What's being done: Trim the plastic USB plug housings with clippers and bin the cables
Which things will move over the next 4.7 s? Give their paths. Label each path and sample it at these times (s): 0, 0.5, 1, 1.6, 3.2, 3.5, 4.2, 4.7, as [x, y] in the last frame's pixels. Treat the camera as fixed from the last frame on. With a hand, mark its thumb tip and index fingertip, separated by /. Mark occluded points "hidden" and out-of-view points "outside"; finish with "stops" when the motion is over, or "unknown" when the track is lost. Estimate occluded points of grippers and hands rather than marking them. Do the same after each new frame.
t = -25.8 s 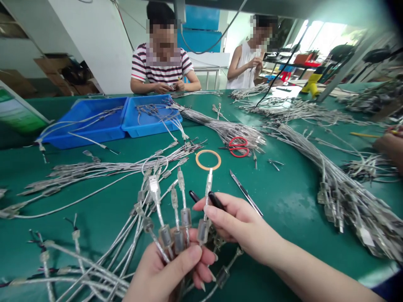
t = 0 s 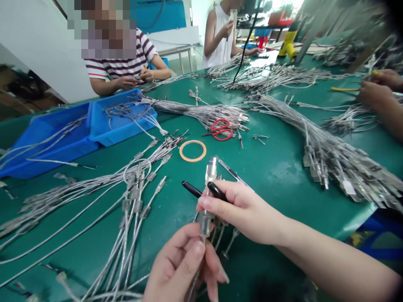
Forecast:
black-handled clippers: [207, 190] [206, 189] [200, 191] [218, 166] hidden hidden hidden [203, 177]
single silver USB cable: [205, 220] [204, 221] [204, 220] [95, 246] hidden hidden hidden hidden
bunch of silver USB cables: [134, 200] [134, 200] [134, 200] [134, 200] [134, 200] [134, 200] [134, 200] [135, 190]
right hand: [199, 200]/[201, 211] [198, 196]/[207, 209] [207, 199]/[200, 202] [215, 177]/[214, 184] unknown

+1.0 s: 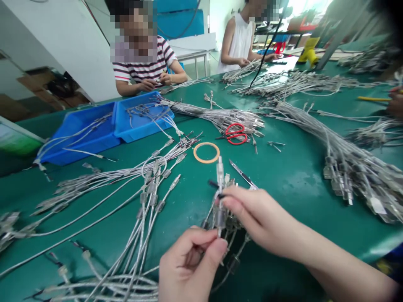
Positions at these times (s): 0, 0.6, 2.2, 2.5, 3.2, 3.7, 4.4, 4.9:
black-handled clippers: [217, 190] [234, 168] hidden hidden hidden [218, 177] [217, 186] [182, 192]
single silver USB cable: [220, 217] [119, 229] hidden hidden hidden hidden hidden hidden
bunch of silver USB cables: [150, 195] [150, 195] [150, 195] [150, 195] [150, 195] [152, 184] [148, 206] [179, 228]
left hand: [224, 238]/[222, 241] [138, 214]/[144, 215] unknown
right hand: [224, 197]/[216, 200] [231, 178]/[229, 185] unknown

